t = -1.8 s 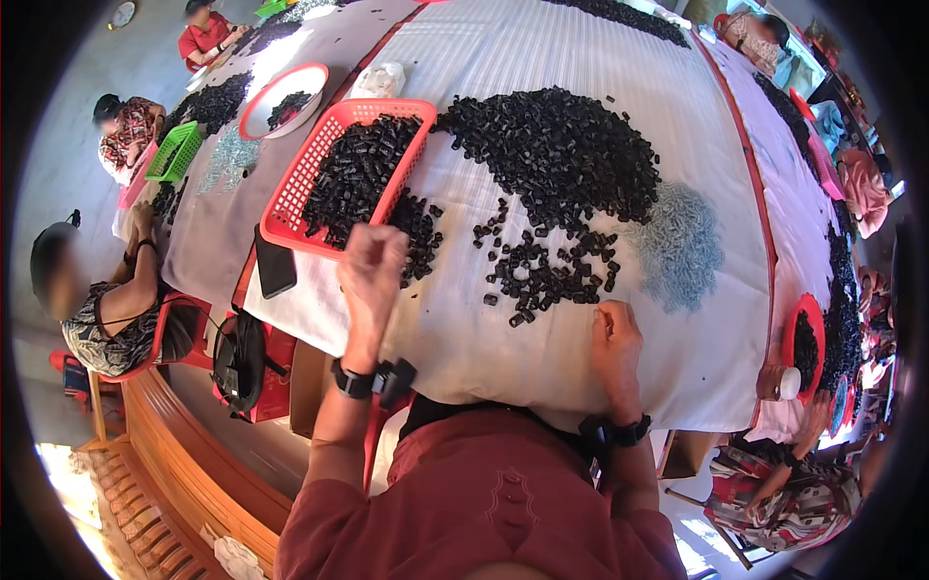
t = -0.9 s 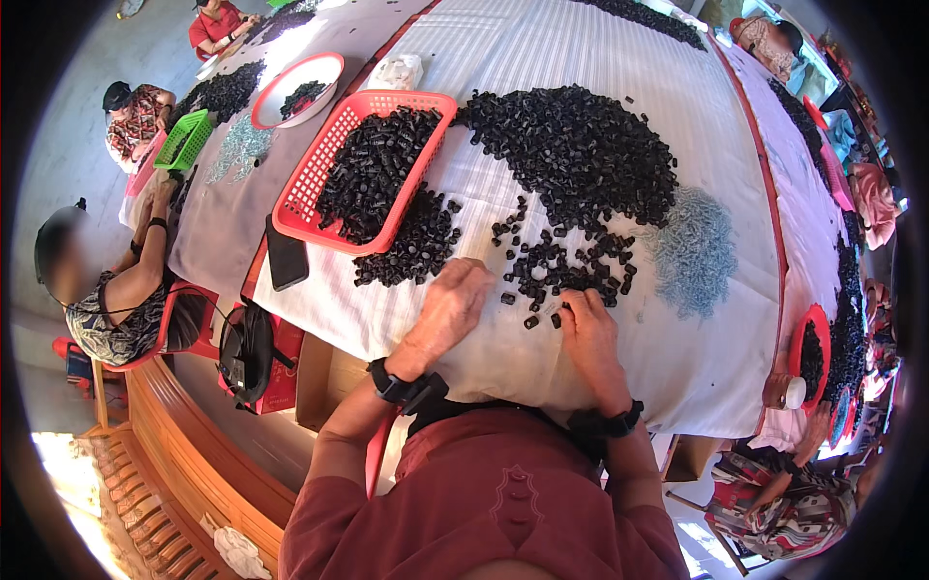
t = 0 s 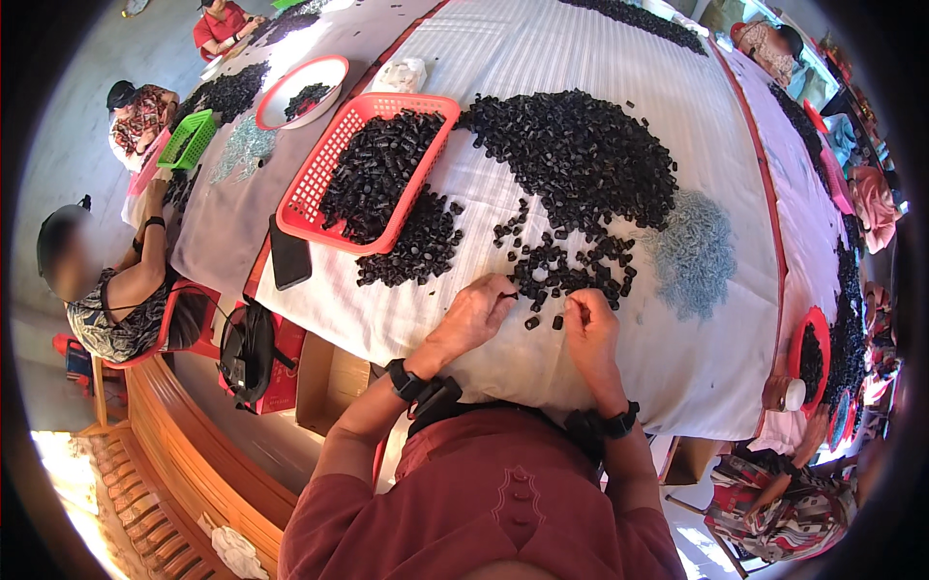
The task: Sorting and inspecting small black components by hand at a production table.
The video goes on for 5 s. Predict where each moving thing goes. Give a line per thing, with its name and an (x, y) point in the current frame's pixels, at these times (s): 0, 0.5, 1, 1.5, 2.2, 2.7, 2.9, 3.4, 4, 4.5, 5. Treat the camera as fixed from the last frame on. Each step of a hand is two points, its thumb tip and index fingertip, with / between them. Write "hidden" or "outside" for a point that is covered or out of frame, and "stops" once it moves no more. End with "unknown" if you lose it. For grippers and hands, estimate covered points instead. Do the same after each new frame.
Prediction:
small black plastic cap: (511, 296) (533, 336) (529, 349) (533, 350) (529, 339) (530, 343) (530, 344) hidden hidden (512, 317) hidden
small black plastic cap: hidden hidden hidden (512, 255) (542, 317) (537, 342) (535, 344) hidden hidden hidden hidden
left hand: (507, 303)/(508, 291) (523, 333)/(533, 332) (523, 341)/(531, 342) (524, 346)/(534, 348) (522, 341)/(532, 337) (525, 343)/(533, 341) (525, 346)/(532, 345) (533, 345)/(533, 346) (531, 338)/(529, 342) (505, 317)/(504, 319) (369, 206)/(359, 192)
right hand: (569, 304)/(573, 299) (547, 330)/(544, 325) (537, 346)/(540, 344) (516, 258)/(521, 249) (550, 318)/(545, 308) (543, 343)/(542, 336) (544, 345)/(543, 338) (531, 354)/(537, 340) (525, 347)/(530, 334) (627, 323)/(639, 314) (640, 319)/(644, 312)

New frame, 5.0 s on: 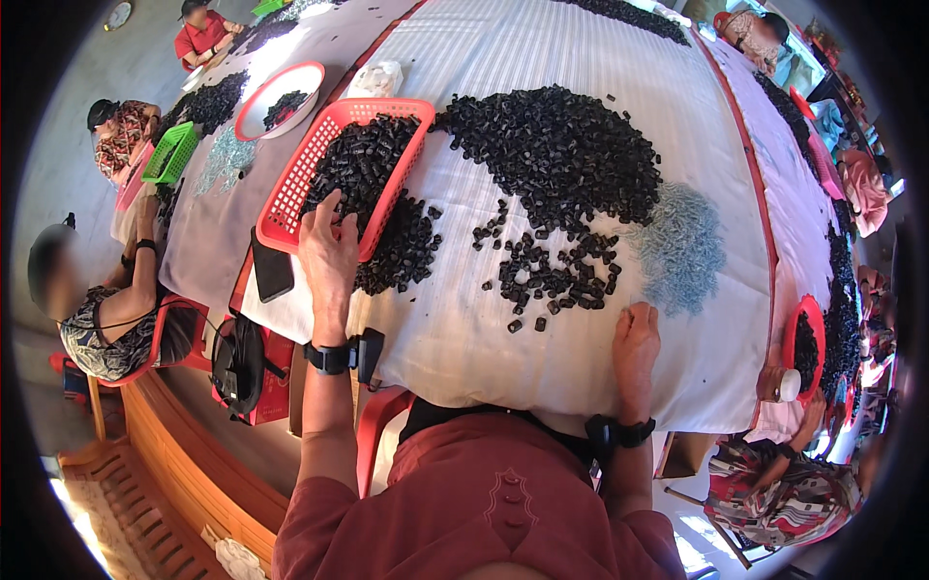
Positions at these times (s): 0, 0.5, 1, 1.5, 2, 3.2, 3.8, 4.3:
small black plastic cap: (540, 323) (540, 323) (540, 323) (540, 323) (540, 323) (550, 334) (534, 365) (525, 360)
left hand: (347, 215)/(337, 202) (551, 353)/(553, 353) (551, 352)/(547, 347) (536, 335)/(537, 336) (551, 351)/(551, 348) (542, 334)/(544, 328) (526, 365)/(531, 364) (517, 361)/(524, 359)
right hand: (628, 317)/(632, 310) (561, 353)/(560, 345) (564, 346)/(563, 340) (602, 324)/(608, 314) (562, 345)/(562, 340) (589, 333)/(590, 326) (545, 364)/(547, 361) (544, 362)/(547, 357)

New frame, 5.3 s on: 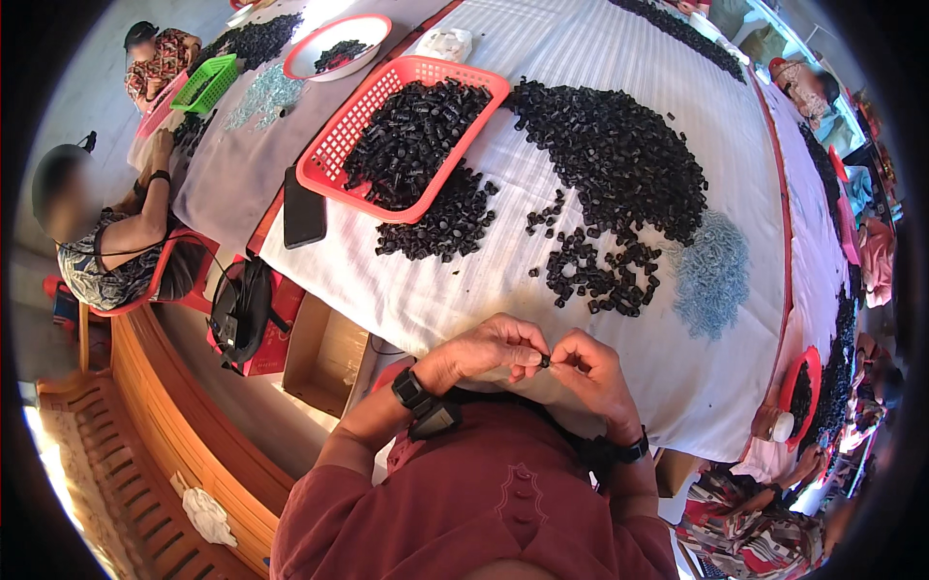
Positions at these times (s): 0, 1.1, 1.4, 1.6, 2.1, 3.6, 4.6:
small black plastic cap: (544, 361) (542, 340) (546, 329) (548, 335) (549, 341) (534, 310) hidden
small black plastic cap: hidden (543, 272) (561, 320) (555, 332) (554, 341) hidden hidden
left hand: (539, 356)/(544, 358) (534, 336)/(542, 339) (536, 329)/(545, 330) (541, 334)/(548, 332) (545, 340)/(547, 340) (526, 310)/(526, 310) (582, 372)/(598, 360)
right hand: (553, 366)/(560, 360) (552, 278)/(548, 268) (566, 324)/(561, 310) (562, 335)/(558, 323) (560, 342)/(558, 334) (611, 337)/(617, 331) (653, 317)/(652, 308)

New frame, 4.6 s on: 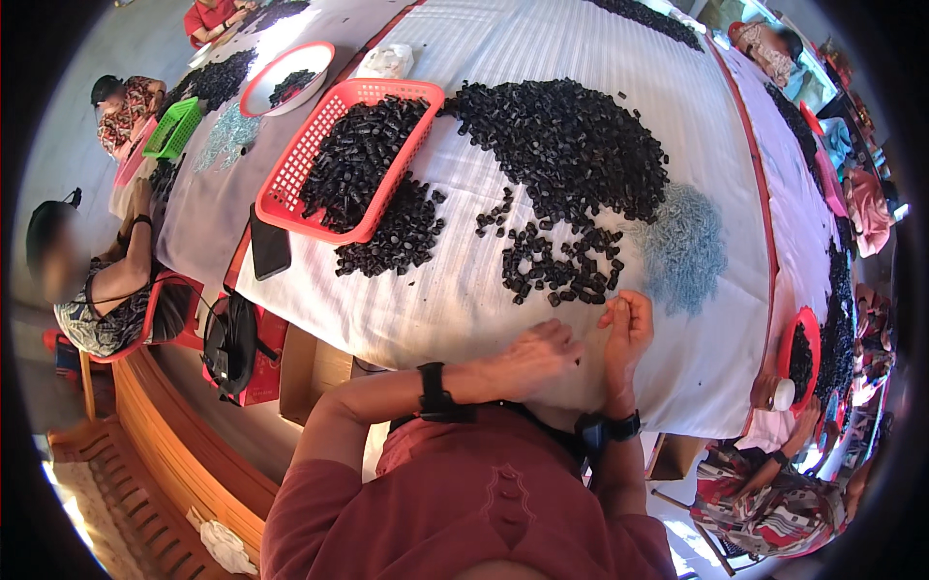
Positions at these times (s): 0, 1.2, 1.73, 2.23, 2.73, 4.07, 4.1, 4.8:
small black plastic cap: (576, 361) (516, 316) (524, 328) (521, 345) (522, 350) (521, 332) (522, 332) hidden
left hand: (553, 367)/(568, 353) (511, 313)/(519, 307) (516, 324)/(524, 318) (518, 347)/(523, 343) (520, 352)/(524, 350) (518, 332)/(523, 329) (518, 333)/(523, 330) (519, 337)/(517, 339)
right hand: (622, 301)/(620, 293) (546, 331)/(549, 324) (534, 336)/(540, 331) (531, 348)/(535, 345) (528, 353)/(536, 350) (536, 331)/(535, 325) (536, 332)/(535, 325) (517, 347)/(523, 330)

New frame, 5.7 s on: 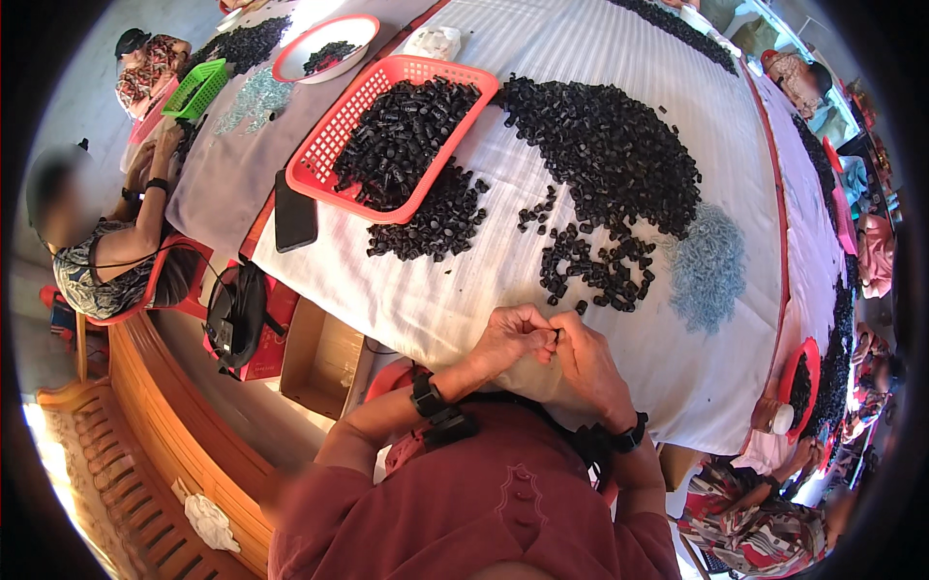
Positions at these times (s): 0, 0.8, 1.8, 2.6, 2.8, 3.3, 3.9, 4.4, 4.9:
small black plastic cap: (581, 306) (581, 306) (581, 306) (581, 306) (581, 306) (577, 311) (572, 317) (553, 322) (556, 329)
left hand: (551, 333)/(549, 335) (551, 334)/(549, 336) (545, 328)/(539, 334) (508, 255)/(509, 259) (431, 177)/(424, 167) (570, 318)/(579, 308) (564, 318)/(569, 315) (556, 330)/(554, 318) (554, 341)/(554, 333)
right hand: (558, 339)/(558, 327) (556, 344)/(558, 328) (541, 338)/(546, 329) (653, 307)/(659, 302) (654, 304)/(659, 306) (673, 306)/(677, 298) (643, 312)/(644, 309) (569, 328)/(573, 326) (573, 329)/(574, 324)

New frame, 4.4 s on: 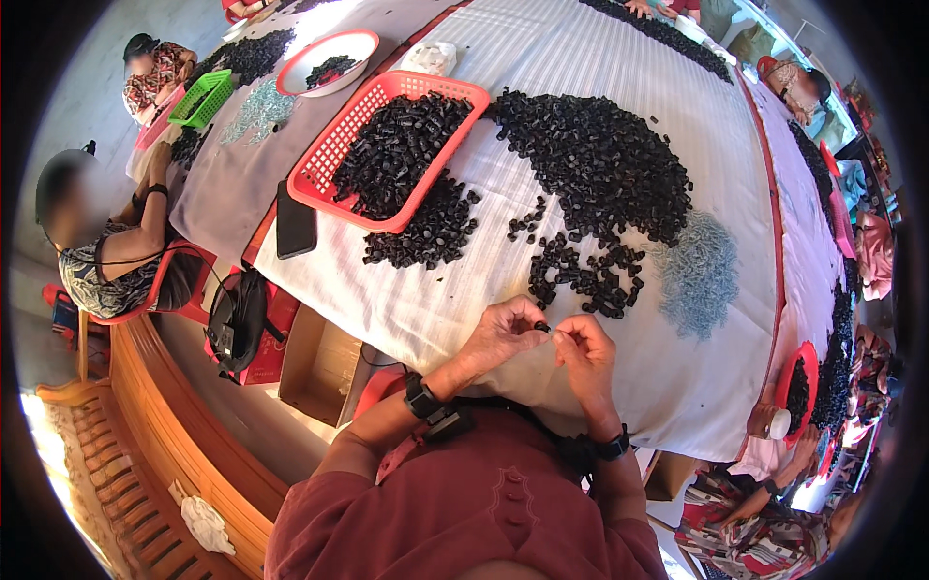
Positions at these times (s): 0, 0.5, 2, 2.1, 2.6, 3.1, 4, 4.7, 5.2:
small black plastic cap: (541, 328) (546, 336) (549, 360) (548, 356) (547, 365) (546, 357) (548, 342) (549, 345) hidden
tiny light blue insert: (553, 331) (556, 334) (552, 360) (551, 354) hidden hidden hidden hidden hidden
left hand: (545, 335)/(543, 324) (543, 347)/(543, 339) (546, 360)/(546, 365) (546, 356)/(546, 359) (542, 359)/(545, 360) (542, 357)/(547, 359) (543, 342)/(548, 341) (544, 347)/(546, 348) (540, 339)/(539, 343)
right hand: (558, 333)/(561, 332) (562, 334)/(562, 329) (553, 363)/(562, 361) (556, 357)/(564, 356) (557, 338)/(559, 349) (559, 323)/(550, 306) (569, 338)/(570, 328) (557, 348)/(559, 339) (537, 348)/(544, 336)

